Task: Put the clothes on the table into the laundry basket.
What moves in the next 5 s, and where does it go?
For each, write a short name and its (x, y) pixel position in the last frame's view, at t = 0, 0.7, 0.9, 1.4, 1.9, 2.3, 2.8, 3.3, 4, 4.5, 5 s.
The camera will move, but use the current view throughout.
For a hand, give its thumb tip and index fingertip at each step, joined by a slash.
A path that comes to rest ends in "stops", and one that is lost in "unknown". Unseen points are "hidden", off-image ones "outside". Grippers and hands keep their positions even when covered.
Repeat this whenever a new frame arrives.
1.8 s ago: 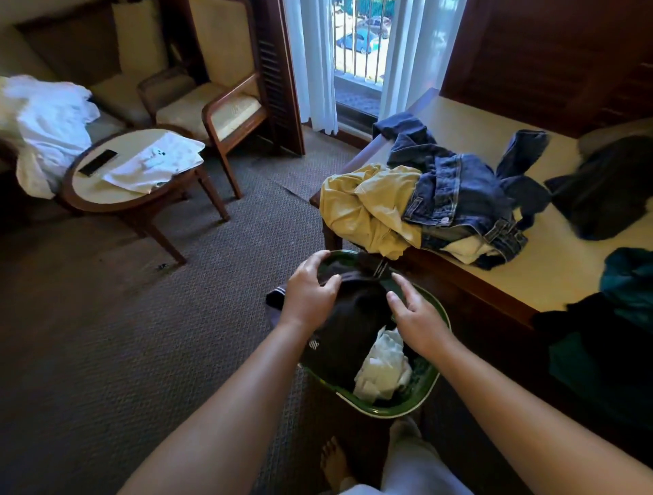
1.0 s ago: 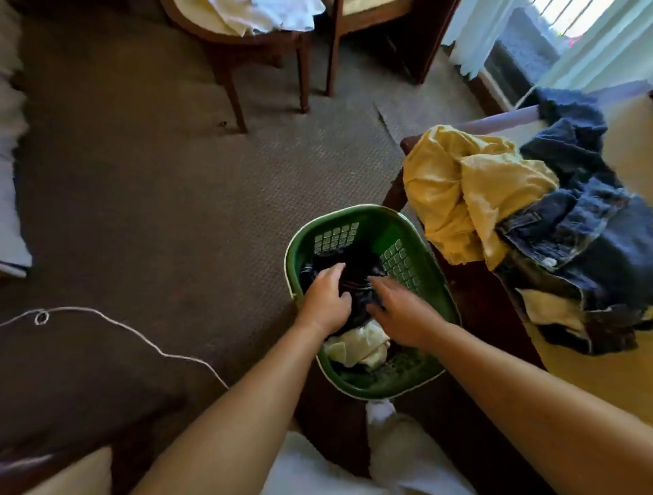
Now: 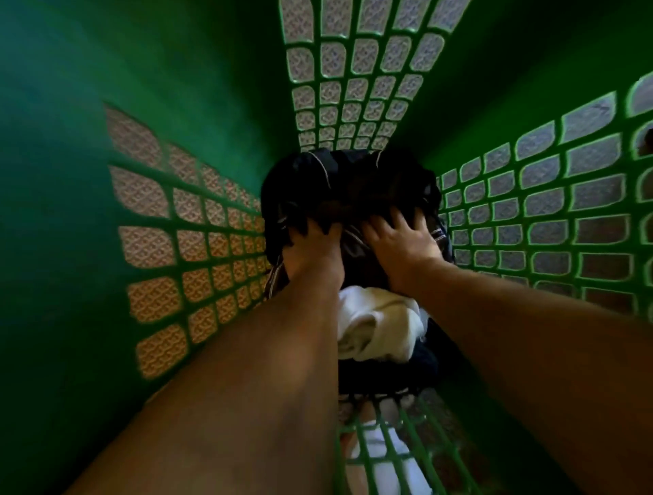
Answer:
green laundry basket: (352, 260) (352, 260) (352, 260) (352, 260) (352, 260) (407, 219) (444, 258) hidden hidden hidden hidden
left hand: (329, 262)/(335, 218) (354, 341)/(345, 275) (346, 343)/(342, 275) (351, 469)/(386, 327) unknown
right hand: (383, 271)/(364, 213) (391, 347)/(375, 269) (390, 352)/(375, 271) (394, 494)/(414, 368) unknown

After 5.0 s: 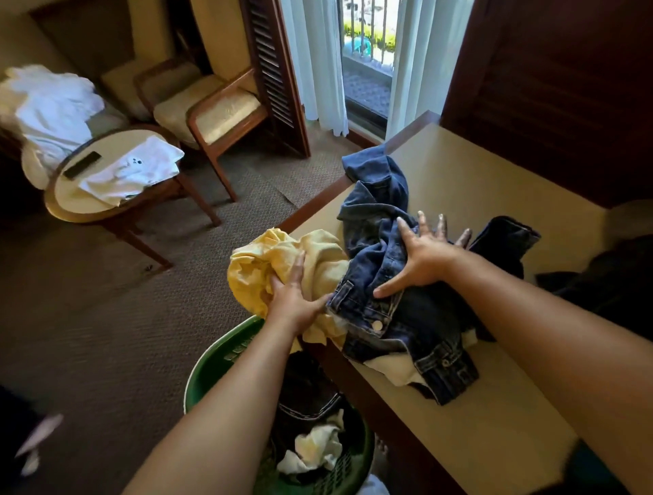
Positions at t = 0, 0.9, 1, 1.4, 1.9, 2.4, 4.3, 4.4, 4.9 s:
yellow garment: (289, 281) (264, 347) (243, 365) (167, 404) (206, 428) (246, 402) (318, 428) stops
blue jeans: (403, 286) (345, 377) (316, 389) (237, 438) (243, 476) outside (265, 328) (262, 328) (215, 301)
left hand: (335, 296)/(306, 251) (242, 383)/(238, 352) (216, 407)/(210, 378) (113, 473)/(105, 442) outside/(143, 464) (190, 491)/(178, 425) unknown
right hand: (375, 294)/(400, 218) (318, 387)/(324, 336) (285, 425)/(292, 371) (213, 486)/(226, 422) outside/(270, 453) outside/(249, 433) (252, 309)/(261, 311) (253, 310)/(261, 314) (221, 284)/(218, 283)

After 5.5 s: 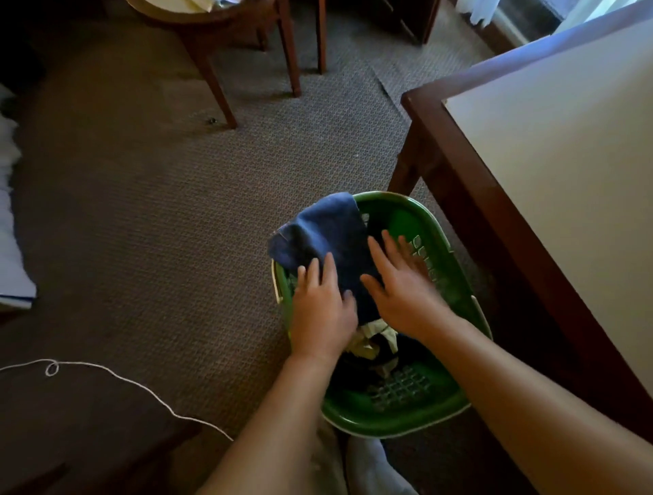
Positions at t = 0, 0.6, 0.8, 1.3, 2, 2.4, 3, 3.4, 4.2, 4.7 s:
blue jeans: (332, 250) (334, 259) (336, 265) (331, 252) (337, 263) (347, 272) (363, 285) stops
left hand: (350, 288)/(326, 252) (325, 235)/(303, 203) (313, 236)/(303, 201) (299, 247)/(304, 230) (301, 240)/(306, 235) (348, 293)/(342, 259) (363, 330)/(350, 283) (360, 327)/(347, 282) (360, 327)/(353, 286) (429, 326)/(429, 260)
right hand: (364, 273)/(374, 234) (331, 242)/(329, 204) (322, 228)/(312, 198) (354, 234)/(342, 225) (337, 231)/(326, 221) (361, 294)/(363, 258) (377, 332)/(361, 278) (371, 322)/(359, 279) (368, 335)/(385, 286) (446, 331)/(477, 288)

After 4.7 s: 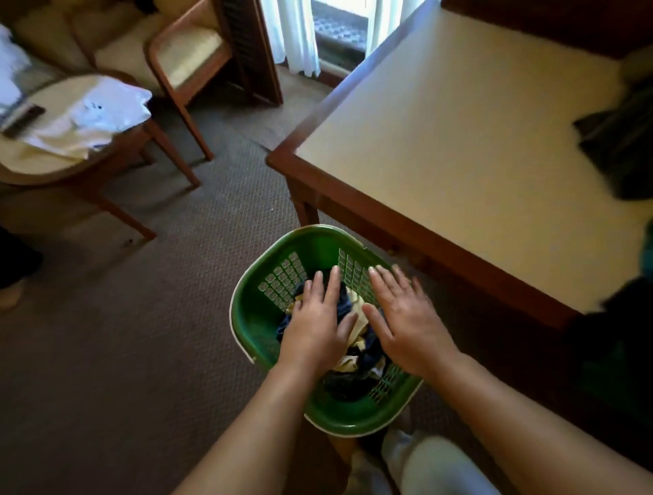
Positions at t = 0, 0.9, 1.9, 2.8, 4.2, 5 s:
dark teal garment: (622, 327) (622, 327) (632, 296) outside outside outside
plaid shirt: hidden outside outside outside outside (537, 238)
left hand: (358, 308)/(334, 262) outside outside outside outside (648, 232)/(617, 179)
right hand: (364, 303)/(371, 264) outside outside outside outside outside

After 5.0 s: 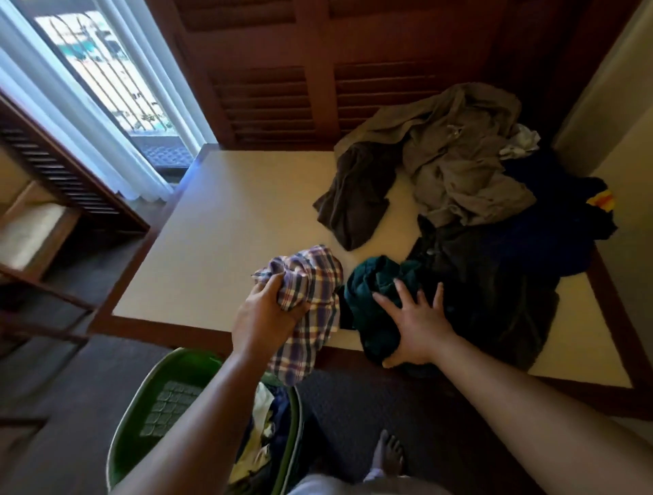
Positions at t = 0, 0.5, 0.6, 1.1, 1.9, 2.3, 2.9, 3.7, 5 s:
dark teal garment: (388, 306) (317, 345) (288, 365) (254, 391) (278, 438) stops
plaid shirt: (303, 304) (209, 400) (183, 423) (123, 454) (213, 431) stops
navy blue garment: (556, 214) (556, 214) (556, 214) (556, 214) (556, 214) (556, 214) (556, 214) (546, 255) (476, 217)
left hand: (308, 301)/(287, 272) (186, 400)/(171, 383) (152, 424)/(135, 408) (67, 484)/(35, 469) (117, 456)/(101, 430) (175, 420)/(176, 383) (415, 288)/(429, 252) (461, 220)/(461, 196) (488, 134)/(467, 115)
right hand: (381, 365)/(375, 289) (274, 415)/(277, 371) (233, 437)/(242, 390) (185, 475)/(195, 417) (173, 456)/(179, 413) (188, 433)/(194, 388) (448, 311)/(473, 275) (520, 263)/(508, 263) (473, 232)/(497, 189)

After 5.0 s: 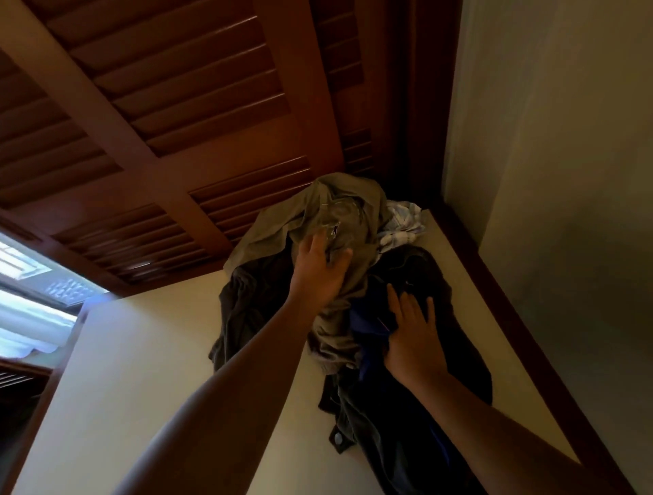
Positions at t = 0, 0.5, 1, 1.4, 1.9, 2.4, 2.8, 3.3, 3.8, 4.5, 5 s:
khaki garment: (326, 250) (334, 261) (322, 295) (324, 296) (271, 347) outside outside outside outside outside outside
navy blue garment: (380, 332) (374, 326) (383, 320) (364, 336) (308, 360) outside outside outside outside hidden hidden
left hand: (352, 248)/(327, 226) (355, 244)/(342, 221) (304, 291)/(305, 275) (345, 336)/(331, 273) (253, 386)/(223, 339) outside outside outside outside outside outside
right hand: (382, 352)/(390, 294) (374, 349)/(377, 301) (388, 322)/(386, 288) (356, 367)/(374, 304) (325, 360)/(318, 320) outside outside outside outside outside outside

